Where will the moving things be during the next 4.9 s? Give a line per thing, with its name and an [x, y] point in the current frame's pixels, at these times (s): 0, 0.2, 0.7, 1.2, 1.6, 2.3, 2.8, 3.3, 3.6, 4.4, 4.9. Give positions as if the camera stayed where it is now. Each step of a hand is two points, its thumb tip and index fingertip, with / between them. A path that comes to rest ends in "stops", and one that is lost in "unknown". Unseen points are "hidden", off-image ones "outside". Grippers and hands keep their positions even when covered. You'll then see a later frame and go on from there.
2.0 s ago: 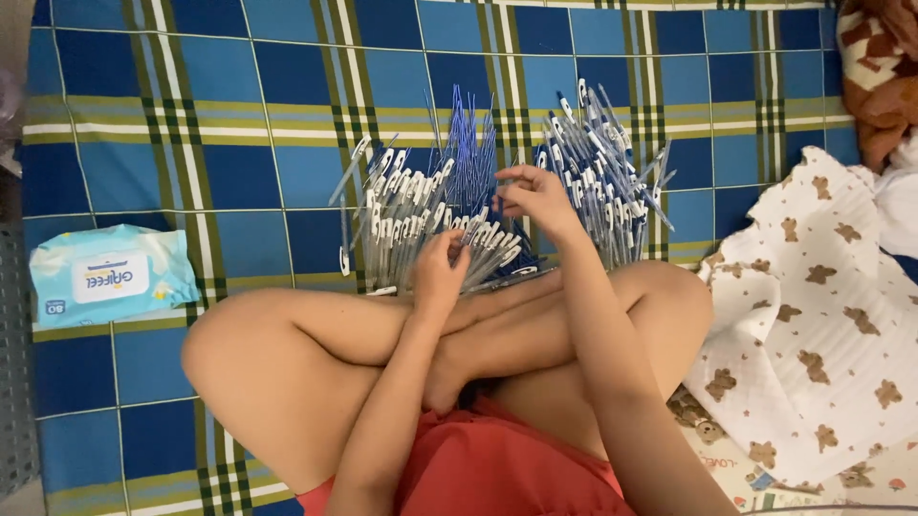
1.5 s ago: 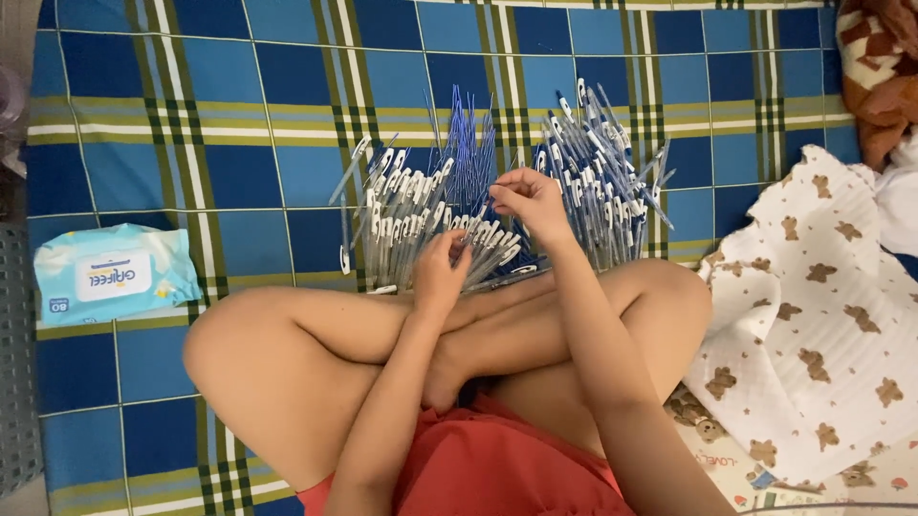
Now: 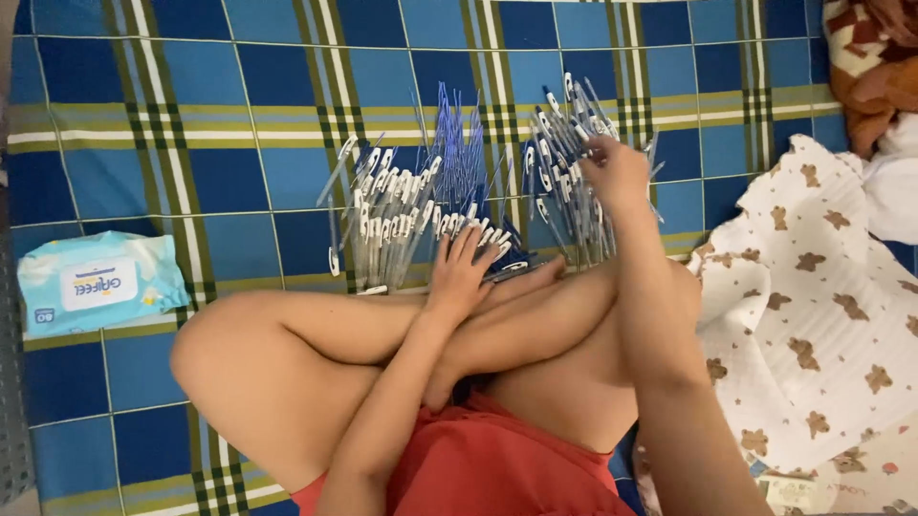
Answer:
clear pen barrel with white clip: hidden hidden hidden hidden hidden [451, 227] [441, 225] [476, 231] [481, 219] [460, 225] [466, 226]
blue pen refill: hidden hidden hidden hidden [512, 161] [477, 213] [491, 196] [518, 174] [525, 184] [490, 197] [512, 178]
left hand: [489, 280]/[497, 247] [486, 267]/[509, 237] [509, 268]/[529, 258] [480, 264]/[500, 254] [478, 258]/[487, 250] [463, 229]/[457, 218] [447, 233]/[446, 225] [474, 224]/[474, 231] [476, 224]/[474, 224] [470, 228]/[466, 228] [465, 228]/[466, 214]
right hand: [582, 163]/[586, 145] [609, 171]/[621, 158] [535, 204]/[534, 200] [521, 182]/[522, 177] [516, 162]/[517, 159] [464, 228]/[460, 225] [476, 206]/[478, 193] [507, 185]/[504, 176] [513, 185]/[518, 178] [478, 206]/[479, 200] [507, 183]/[542, 142]

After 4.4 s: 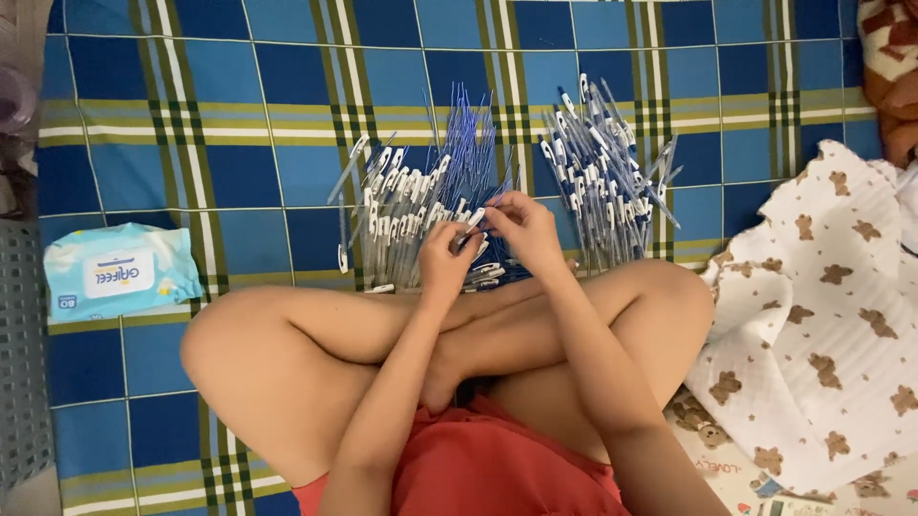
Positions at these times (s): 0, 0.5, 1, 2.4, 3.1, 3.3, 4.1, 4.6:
clear pen barrel with white clip: [469, 228] [475, 229] [460, 229] [459, 236] [589, 164] hidden hidden hidden
blue pen refill: [499, 201] [522, 182] [500, 201] [478, 216] hidden hidden hidden hidden
left hand: [479, 231]/[475, 231] [473, 231]/[475, 217] [461, 231]/[461, 212] [457, 248]/[459, 227] [455, 248]/[448, 236] [453, 251]/[448, 237] [452, 248]/[456, 235] [457, 249]/[461, 234]
right hand: [487, 209]/[488, 203] [516, 186]/[553, 146] [500, 204]/[507, 203] [482, 209]/[484, 202] [584, 174]/[583, 156] [583, 162]/[592, 147] [495, 177]/[509, 142] [485, 191]/[503, 153]

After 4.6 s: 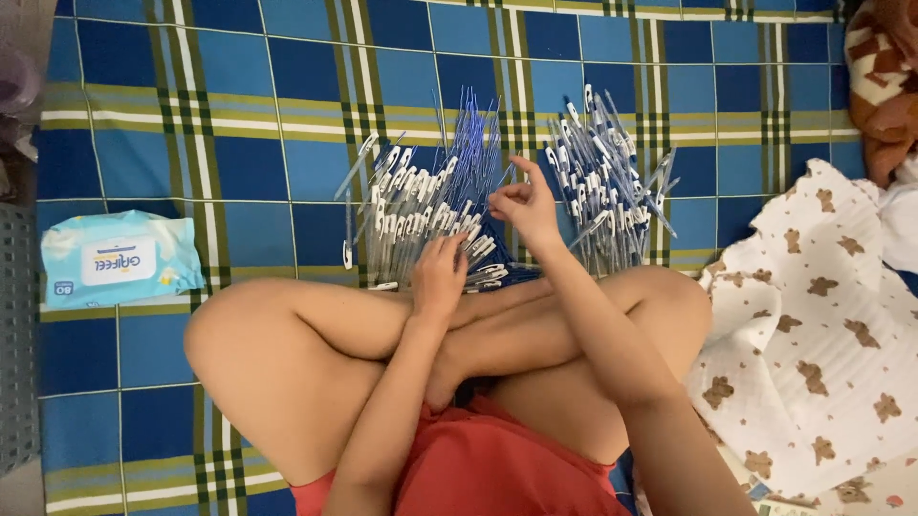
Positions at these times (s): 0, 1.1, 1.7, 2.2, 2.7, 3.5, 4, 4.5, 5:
clear pen barrel with white clip: [466, 238] [465, 236] [463, 237] [466, 239] [525, 195] hidden hidden hidden hidden
blue pen refill: [499, 189] [494, 209] [494, 209] [486, 218] hidden hidden hidden hidden hidden
blue pen refill: hidden hidden hidden hidden hidden [495, 169] [500, 192] [501, 191] [489, 201]
left hand: [461, 251]/[466, 236] [458, 248]/[460, 234] [457, 247]/[462, 236] [458, 249]/[465, 238] [462, 244]/[451, 232] [457, 252]/[448, 248] [460, 249]/[455, 241] stops
right hand: [492, 195]/[511, 158] [501, 209]/[498, 199] [510, 207]/[500, 203] [493, 214]/[486, 210] [501, 201]/[497, 174] [494, 172]/[502, 159] [496, 198]/[509, 163] [494, 202]/[527, 152] [482, 213]/[503, 166]

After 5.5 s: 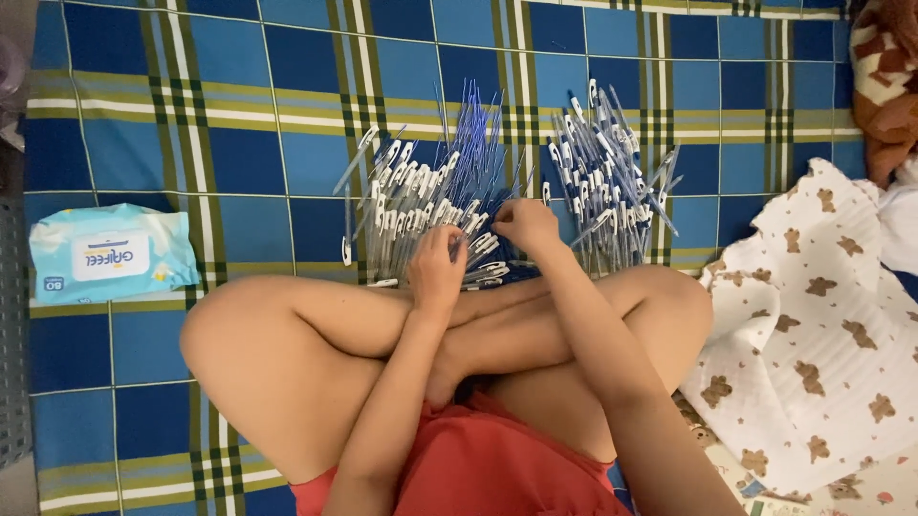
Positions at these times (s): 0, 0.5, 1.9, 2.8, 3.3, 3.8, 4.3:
clear pen barrel with white clip: [466, 232] [469, 232] [467, 232] [467, 233] [558, 177] hidden hidden
left hand: [465, 242]/[458, 236] [467, 246]/[460, 239] [465, 244]/[460, 239] [465, 244]/[461, 240] [446, 231]/[438, 221] [442, 228]/[432, 227] [445, 236]/[435, 231]
right hand: [493, 225]/[495, 221] [490, 230]/[492, 225] [499, 189]/[500, 188] [483, 212]/[486, 209] [547, 182]/[549, 159] [512, 173]/[515, 163] [508, 172]/[517, 152]

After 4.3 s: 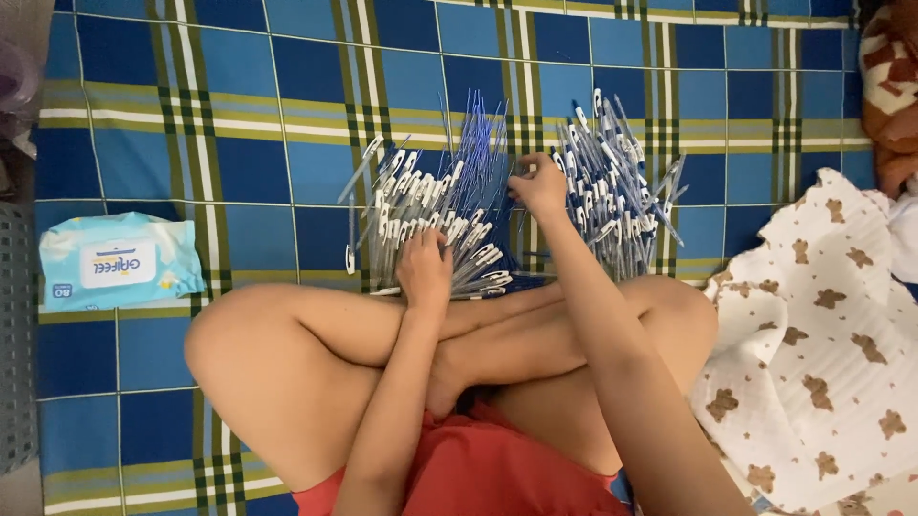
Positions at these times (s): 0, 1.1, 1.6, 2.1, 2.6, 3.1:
clear pen barrel with white clip: [439, 235] [461, 241] [458, 234] [459, 236] [461, 238] [466, 242]
blue pen refill: [511, 175] [491, 190] [489, 204] [488, 198] [483, 201] [478, 213]
left hand: [449, 246]/[439, 240] [464, 249]/[459, 236] [464, 242]/[456, 227] [465, 243]/[460, 228] [465, 244]/[460, 227] [472, 246]/[468, 235]
right hand: [513, 182]/[522, 162] [493, 193]/[500, 157] [489, 203]/[499, 207] [495, 188]/[492, 176] [490, 192]/[488, 181] [485, 203]/[479, 194]

